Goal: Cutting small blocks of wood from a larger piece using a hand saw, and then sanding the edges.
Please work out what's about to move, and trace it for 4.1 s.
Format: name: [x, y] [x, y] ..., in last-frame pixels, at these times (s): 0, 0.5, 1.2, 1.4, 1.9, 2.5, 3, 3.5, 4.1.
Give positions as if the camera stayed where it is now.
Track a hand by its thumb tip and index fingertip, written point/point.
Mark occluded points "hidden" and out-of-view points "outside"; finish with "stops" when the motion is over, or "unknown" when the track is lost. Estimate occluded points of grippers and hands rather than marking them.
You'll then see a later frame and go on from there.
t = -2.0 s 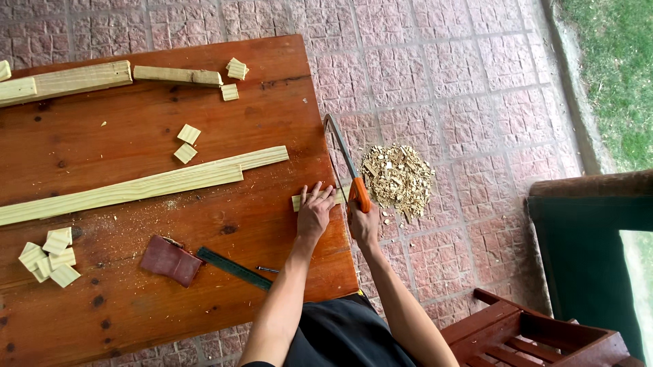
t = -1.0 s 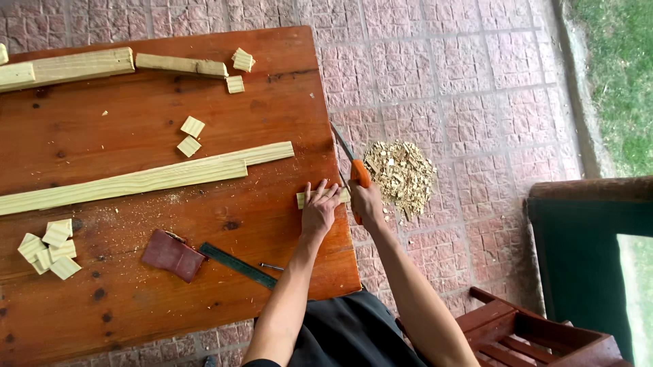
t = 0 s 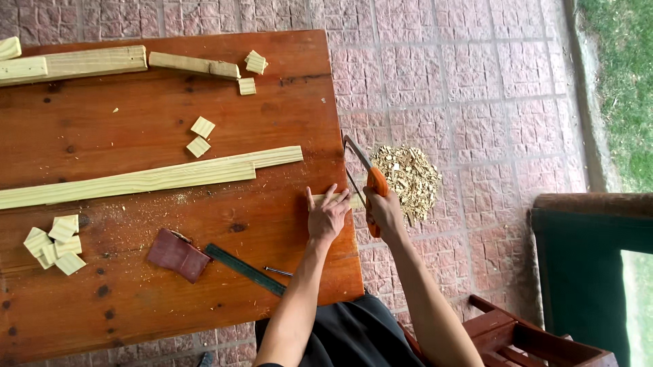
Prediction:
hacksaw with orange handle: [372, 175] [376, 180] [383, 189] [384, 186] [380, 177] [379, 185] [373, 178] [370, 178] [367, 175]
right hand: [368, 192]/[367, 200] [370, 196]/[370, 195] [379, 209]/[379, 208] [381, 204]/[378, 202] [373, 186]/[373, 190] [372, 200]/[372, 207] [367, 192]/[372, 205] [360, 185]/[363, 200] [360, 184]/[365, 196]

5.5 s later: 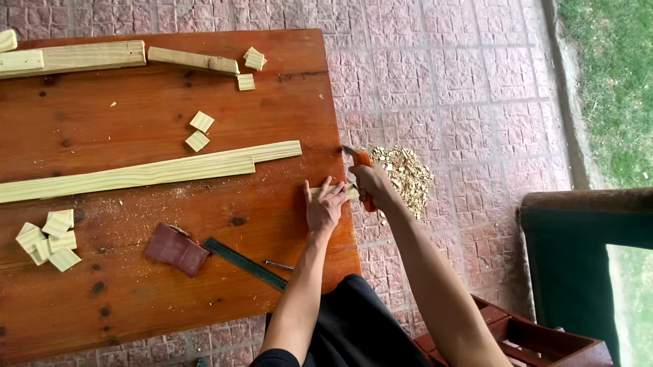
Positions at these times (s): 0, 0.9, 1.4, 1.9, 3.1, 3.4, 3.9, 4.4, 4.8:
hacksaw with orange handle: [361, 161] [367, 168] [364, 160] [371, 162] [375, 168] [370, 163] [362, 165] [366, 160] [368, 169]
right hand: [352, 169]/[357, 177] [358, 182]/[363, 197] [355, 168]/[359, 180] [360, 169]/[367, 182] [370, 176]/[369, 186] [364, 167]/[360, 172] [357, 177]/[358, 186] [361, 166]/[363, 175] [364, 181]/[365, 188]

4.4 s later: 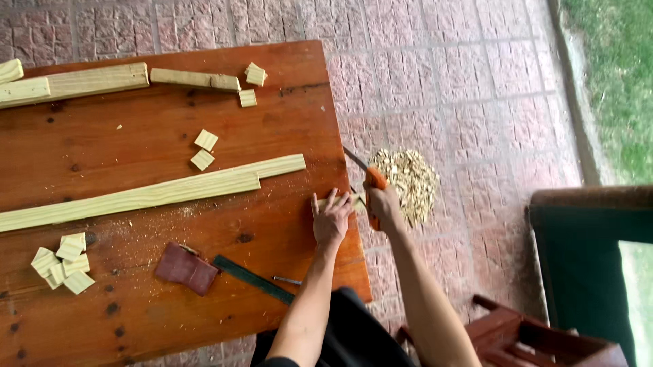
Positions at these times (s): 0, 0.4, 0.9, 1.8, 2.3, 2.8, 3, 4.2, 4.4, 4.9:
hacksaw with orange handle: [372, 177] [375, 186] [371, 184] [371, 189] [373, 186] [371, 178] [379, 190] [371, 190] [372, 188] [373, 184]
right hand: [368, 184]/[370, 193] [371, 198]/[372, 206] [365, 195]/[366, 204] [363, 198]/[364, 208] [367, 198]/[368, 207] [365, 184]/[366, 191] [375, 199]/[377, 207] [366, 205]/[366, 211] [365, 203]/[368, 215] [368, 197]/[368, 209]

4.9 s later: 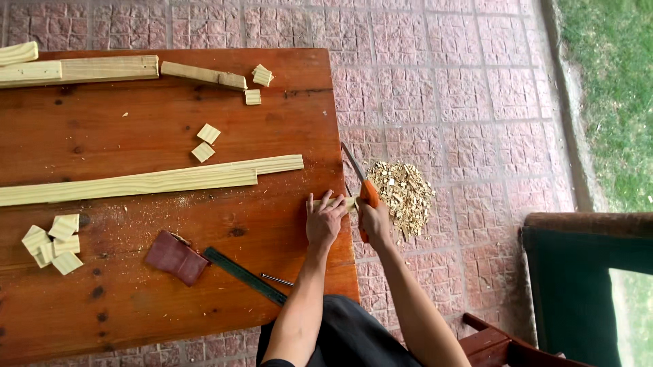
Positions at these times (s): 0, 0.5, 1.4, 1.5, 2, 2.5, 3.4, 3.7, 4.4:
hacksaw with orange handle: [366, 186] [374, 199] [363, 196] [363, 200] [366, 197] [357, 193] [359, 191] [366, 196] [366, 206]
right hand: [360, 198]/[360, 209] [369, 214]/[371, 224] [358, 210]/[358, 216] [356, 213]/[357, 215] [358, 211]/[358, 226] [349, 212]/[351, 221] [351, 206]/[353, 214] [360, 212]/[358, 221] [359, 226]/[359, 237]

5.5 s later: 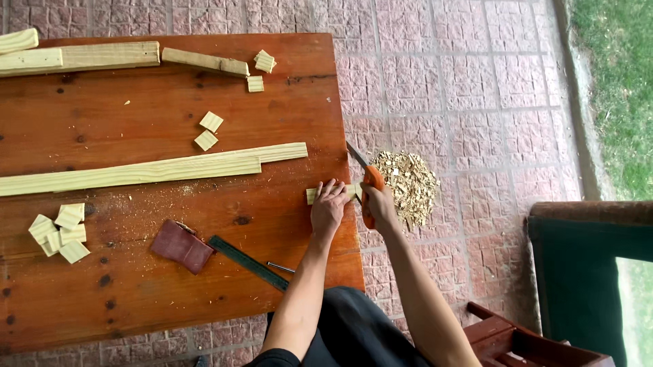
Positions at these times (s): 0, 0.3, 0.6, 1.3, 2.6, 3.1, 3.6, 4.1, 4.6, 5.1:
hacksaw with orange handle: [370, 175] [374, 184] [367, 185] [363, 174] [377, 192] [370, 187] [371, 183] [374, 177] [372, 180] [369, 174]
left hand: [350, 198]/[346, 187] [349, 200]/[346, 190] [350, 201]/[347, 191] [350, 198]/[347, 188] [348, 201]/[346, 190] [360, 185]/[357, 188] [354, 193]/[350, 191] [364, 195]/[358, 195] [357, 192]/[354, 196] [356, 189]/[352, 198]
right hand: [364, 186]/[364, 196] [367, 201]/[368, 212] [359, 200]/[360, 211] [356, 188]/[358, 195] [374, 214]/[375, 221] [363, 204]/[367, 216] [365, 199]/[368, 208] [368, 193]/[370, 201] [364, 197]/[367, 205] [363, 190]/[364, 199]

